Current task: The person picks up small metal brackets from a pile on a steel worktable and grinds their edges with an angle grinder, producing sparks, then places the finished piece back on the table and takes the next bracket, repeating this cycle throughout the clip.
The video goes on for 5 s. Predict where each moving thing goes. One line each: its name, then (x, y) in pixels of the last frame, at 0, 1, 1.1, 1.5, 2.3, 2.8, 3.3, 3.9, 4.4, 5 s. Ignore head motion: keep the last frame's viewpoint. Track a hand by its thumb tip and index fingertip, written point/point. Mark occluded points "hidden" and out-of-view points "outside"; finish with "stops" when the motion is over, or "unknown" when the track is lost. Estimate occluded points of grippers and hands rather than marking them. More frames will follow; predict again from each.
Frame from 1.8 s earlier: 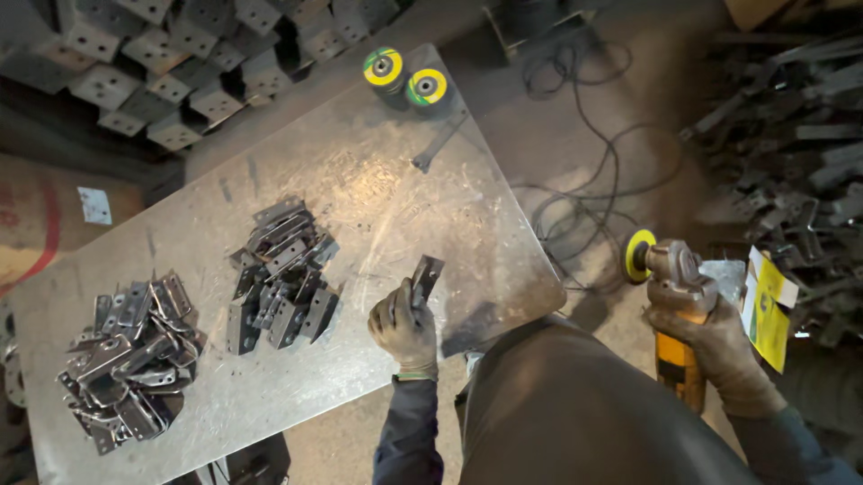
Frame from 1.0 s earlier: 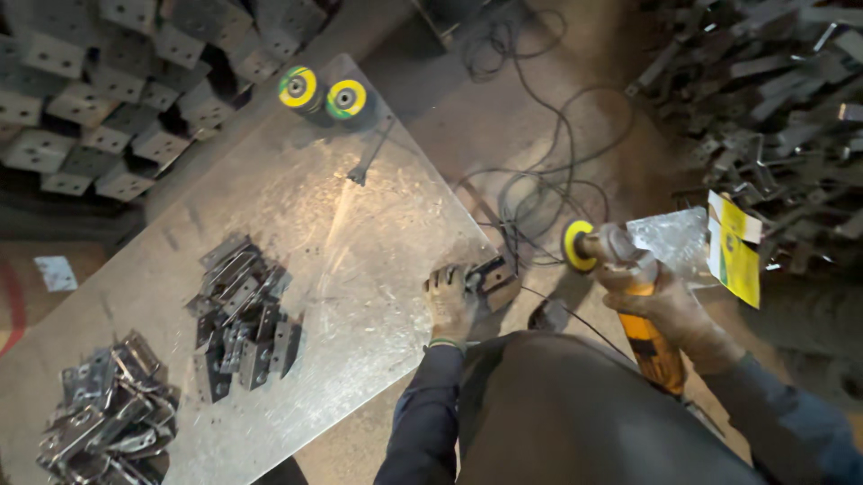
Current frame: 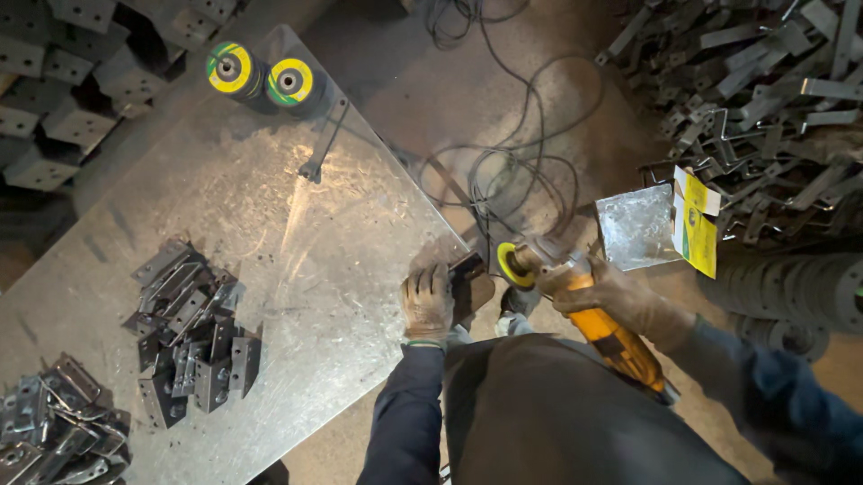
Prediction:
orange angle grinder: (585, 310) (565, 300) (566, 300) (561, 302) (557, 306) (571, 313) (567, 310) (566, 296) (547, 274) (550, 269)
small metal bracket: (465, 269) (461, 274) (461, 275) (459, 276) (456, 281) (457, 274) (448, 268) (454, 268) stops
right hand: (559, 303)/(555, 280) (553, 307)/(535, 300) (552, 306)/(537, 296) (532, 302)/(530, 272) (526, 310)/(511, 283) (540, 307)/(529, 287) (537, 305)/(531, 291) (535, 297)/(526, 279) (516, 288)/(528, 225) (514, 276)/(506, 239)

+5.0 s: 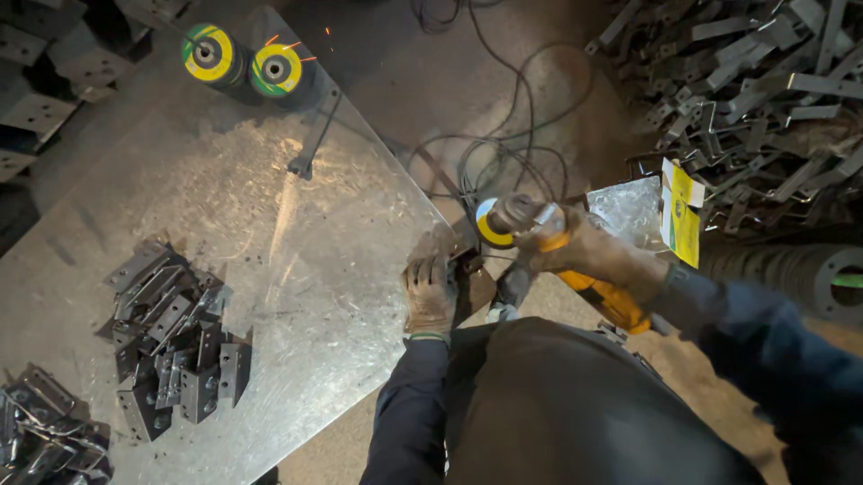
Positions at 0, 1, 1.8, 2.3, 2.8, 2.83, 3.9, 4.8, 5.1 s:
orange angle grinder: (569, 259) (559, 260) (558, 256) (565, 250) (557, 242) (558, 241) (555, 252) (562, 260) (558, 258)
right hand: (532, 267)/(522, 229) (523, 272)/(531, 207) (525, 271)/(523, 212) (531, 255)/(520, 216) (532, 261)/(526, 205) (528, 260)/(525, 201) (530, 264)/(528, 216) (530, 258)/(515, 236) (531, 265)/(523, 234)

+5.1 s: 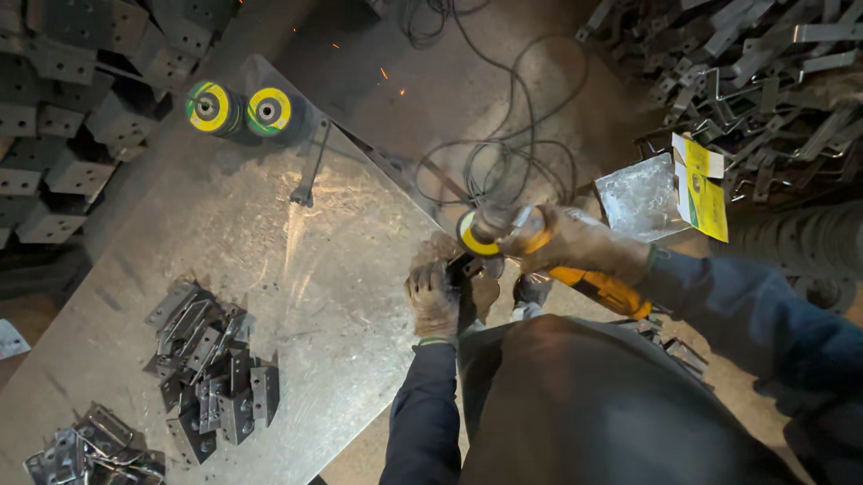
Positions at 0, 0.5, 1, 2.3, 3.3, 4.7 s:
orange angle grinder: (553, 259) (555, 263) (558, 271) (553, 273) (565, 263) (547, 234)
left hand: (456, 277)/(444, 254) (458, 273)/(446, 254) (461, 278)/(445, 260) (465, 281)/(444, 259) (452, 266)/(441, 256) (475, 265)/(453, 248)
right hand: (525, 269)/(514, 238) (529, 260)/(521, 244) (536, 272)/(521, 273) (539, 274)/(524, 271) (545, 254)/(534, 253) (533, 259)/(519, 198)

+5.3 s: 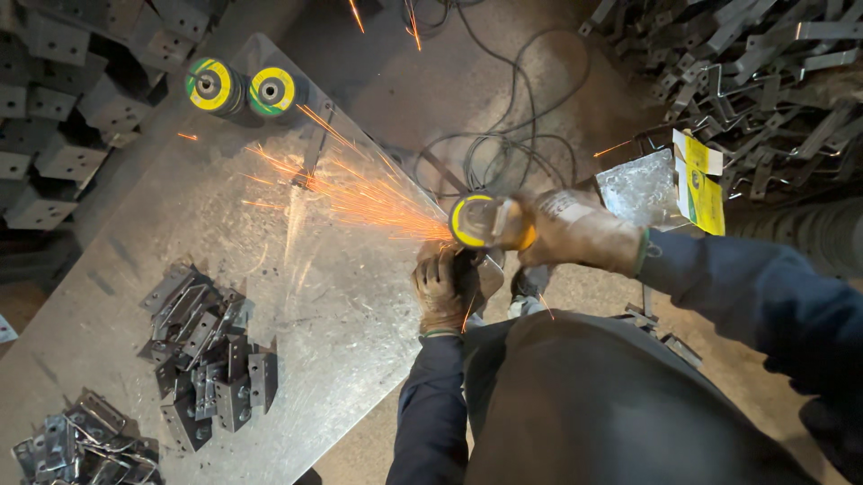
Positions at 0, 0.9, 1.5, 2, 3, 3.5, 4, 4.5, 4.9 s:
orange angle grinder: (539, 232) (551, 259) (548, 259) (550, 261) (551, 262) (551, 261) (580, 257) (591, 255) (565, 250)
small metal bracket: (465, 260) (459, 266) (457, 266) (456, 267) (456, 265) (453, 261) (442, 248) (441, 246) (456, 245)
left hand: (465, 269)/(451, 247) (454, 263)/(443, 251) (447, 269)/(437, 254) (446, 273)/(437, 255) (454, 274)/(437, 253) (445, 264)/(430, 248) (436, 246)/(420, 234) (443, 260)/(431, 237) (454, 269)/(445, 250)
right hand: (524, 259)/(515, 206) (524, 258)/(514, 247) (519, 256)/(510, 244) (524, 256)/(512, 248) (532, 259)/(515, 262) (534, 254)/(516, 259) (562, 247)/(545, 242) (568, 243)/(565, 233) (540, 262)/(525, 228)

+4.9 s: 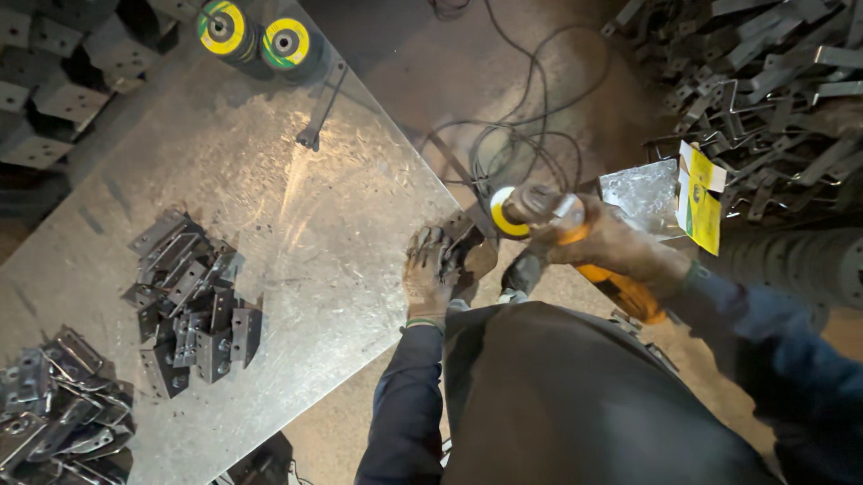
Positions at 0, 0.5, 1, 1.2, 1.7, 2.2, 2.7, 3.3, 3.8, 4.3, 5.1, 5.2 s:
orange angle grinder: (580, 248) (566, 233) (573, 233) (563, 232) (576, 228) (559, 232) (558, 235) (567, 241) (565, 231) (554, 246) stops
small metal bracket: (461, 232) (464, 241) (462, 234) (462, 242) (465, 228) (459, 244) (459, 242) (464, 239) (465, 236) (459, 248) stops
right hand: (552, 257)/(539, 220) (540, 260)/(543, 196) (537, 255)/(531, 203) (526, 258)/(525, 193) (530, 248)/(530, 185) (527, 255)/(521, 195) (528, 262)/(526, 208) (530, 254)/(531, 197) (538, 256)/(540, 206) (529, 259)/(522, 204) (529, 257)/(527, 216) (531, 258)/(527, 227)

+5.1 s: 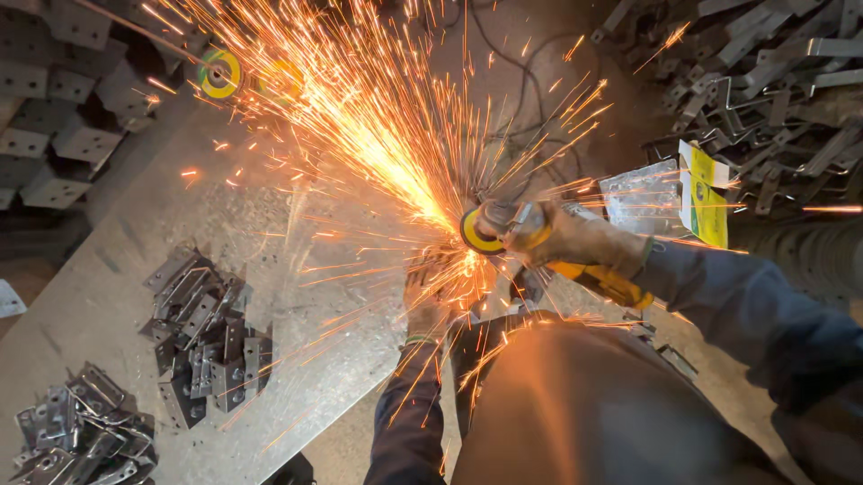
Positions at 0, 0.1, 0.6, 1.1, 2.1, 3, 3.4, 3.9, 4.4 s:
small metal bracket: (456, 261) (454, 256) (455, 258) (453, 253) (451, 258) (446, 252) (446, 254) (442, 251) (444, 244)
right hand: (523, 260)/(519, 215) (525, 261)/(520, 228) (523, 259)/(509, 234) (530, 259)/(517, 240) (525, 258)/(509, 246) (524, 262)/(511, 248) (519, 262)/(507, 249) (518, 258)/(508, 244) (524, 250)/(515, 225)

